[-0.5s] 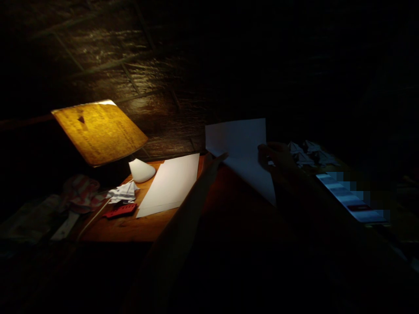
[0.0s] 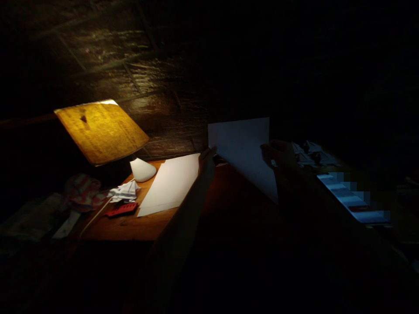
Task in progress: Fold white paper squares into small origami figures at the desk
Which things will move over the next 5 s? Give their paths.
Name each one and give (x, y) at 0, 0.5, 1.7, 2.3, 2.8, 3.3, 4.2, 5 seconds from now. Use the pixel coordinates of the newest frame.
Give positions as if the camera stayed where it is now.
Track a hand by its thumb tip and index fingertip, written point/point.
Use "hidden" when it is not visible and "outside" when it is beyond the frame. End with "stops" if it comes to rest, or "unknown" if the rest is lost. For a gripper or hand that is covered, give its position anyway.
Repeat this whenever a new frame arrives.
white paper sheet with diagonal creases: (246, 151) (249, 150) (250, 147) (247, 148) (246, 149) (246, 151) (251, 160) (256, 178)
left hand: (217, 146)/(216, 150) (216, 148)/(213, 149) (223, 148)/(220, 146) (226, 149)/(225, 149) (214, 147)/(211, 149) (215, 150)/(213, 150) (223, 155)/(220, 152) (220, 169)/(218, 170)

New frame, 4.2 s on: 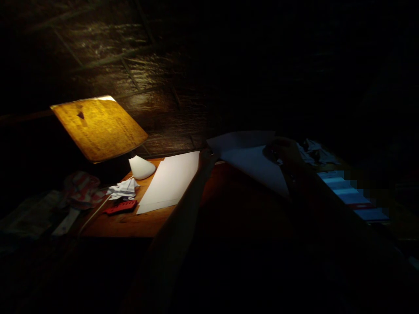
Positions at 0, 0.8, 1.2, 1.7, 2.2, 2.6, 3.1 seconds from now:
white paper sheet with diagonal creases: (251, 158) (256, 176) (250, 178) (259, 182) (257, 181) (256, 183) (258, 186)
left hand: (222, 153)/(219, 150) (219, 167)/(218, 168) (216, 162)/(215, 148) (232, 168)/(233, 164) (230, 176)/(232, 156) (230, 177)/(233, 156) (229, 177)/(234, 160)

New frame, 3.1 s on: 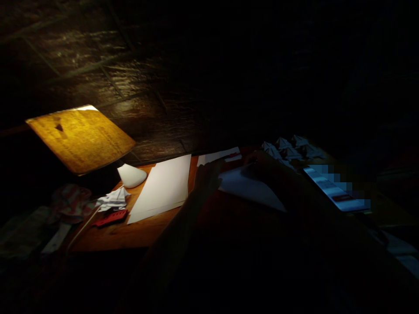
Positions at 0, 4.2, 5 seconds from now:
white paper sheet with diagonal creases: (249, 186) (250, 195) (250, 194)
left hand: (219, 179)/(223, 162) (233, 197)/(230, 187) (231, 198)/(228, 188)
right hand: (247, 170)/(245, 169) (239, 191)/(239, 178) (247, 178)/(248, 180)

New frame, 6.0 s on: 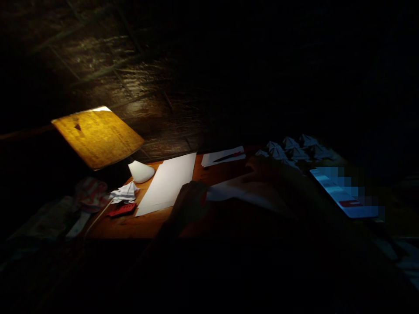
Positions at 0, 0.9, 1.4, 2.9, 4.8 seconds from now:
white paper sheet with diagonal creases: (245, 190) (233, 176) (245, 146) (234, 183) (238, 183)
left hand: (210, 195)/(209, 189) (223, 162)/(222, 157) (226, 179)/(216, 145) unknown
right hand: (243, 181)/(245, 171) (250, 155)/(253, 159) (264, 138)/(265, 142) (260, 151)/(262, 157) unknown

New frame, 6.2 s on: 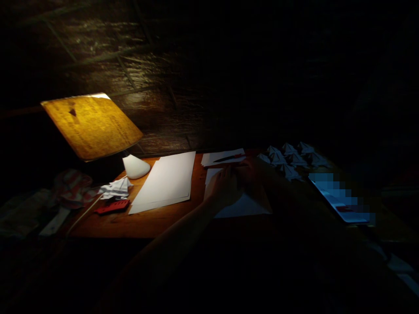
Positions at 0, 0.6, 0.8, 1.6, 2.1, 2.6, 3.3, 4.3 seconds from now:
left hand: (242, 184)/(238, 175) (234, 187)/(235, 171) (233, 189)/(235, 168) (230, 188)/(231, 169) (233, 184)/(233, 170) (231, 177)/(230, 169) stops
right hand: (241, 171)/(240, 169) (231, 180)/(227, 170) (226, 183)/(228, 168) (225, 178)/(233, 171) (231, 173)/(234, 170) (234, 173)/(236, 167) (235, 173)/(240, 172) (238, 173)/(241, 171)

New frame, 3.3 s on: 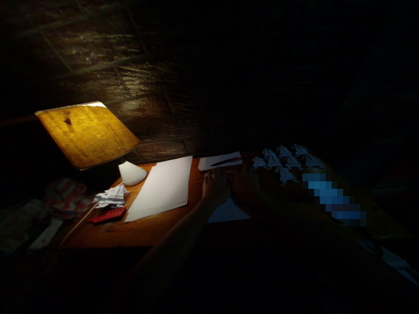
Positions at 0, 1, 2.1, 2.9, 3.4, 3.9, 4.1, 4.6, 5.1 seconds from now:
left hand: (227, 182)/(225, 174) (229, 182)/(226, 173) (228, 182)/(225, 173) (228, 183)/(227, 176) (226, 187)/(228, 174) (230, 184)/(229, 173) (230, 183)/(228, 173) (231, 183)/(225, 173) (239, 187)/(231, 172)
right hand: (232, 176)/(236, 175) (235, 176)/(238, 175) (236, 175)/(235, 169) (233, 177)/(232, 176) (235, 177)/(231, 175) (242, 173)/(243, 172) (244, 172)/(244, 170) (247, 180)/(243, 172) (248, 185)/(244, 170)

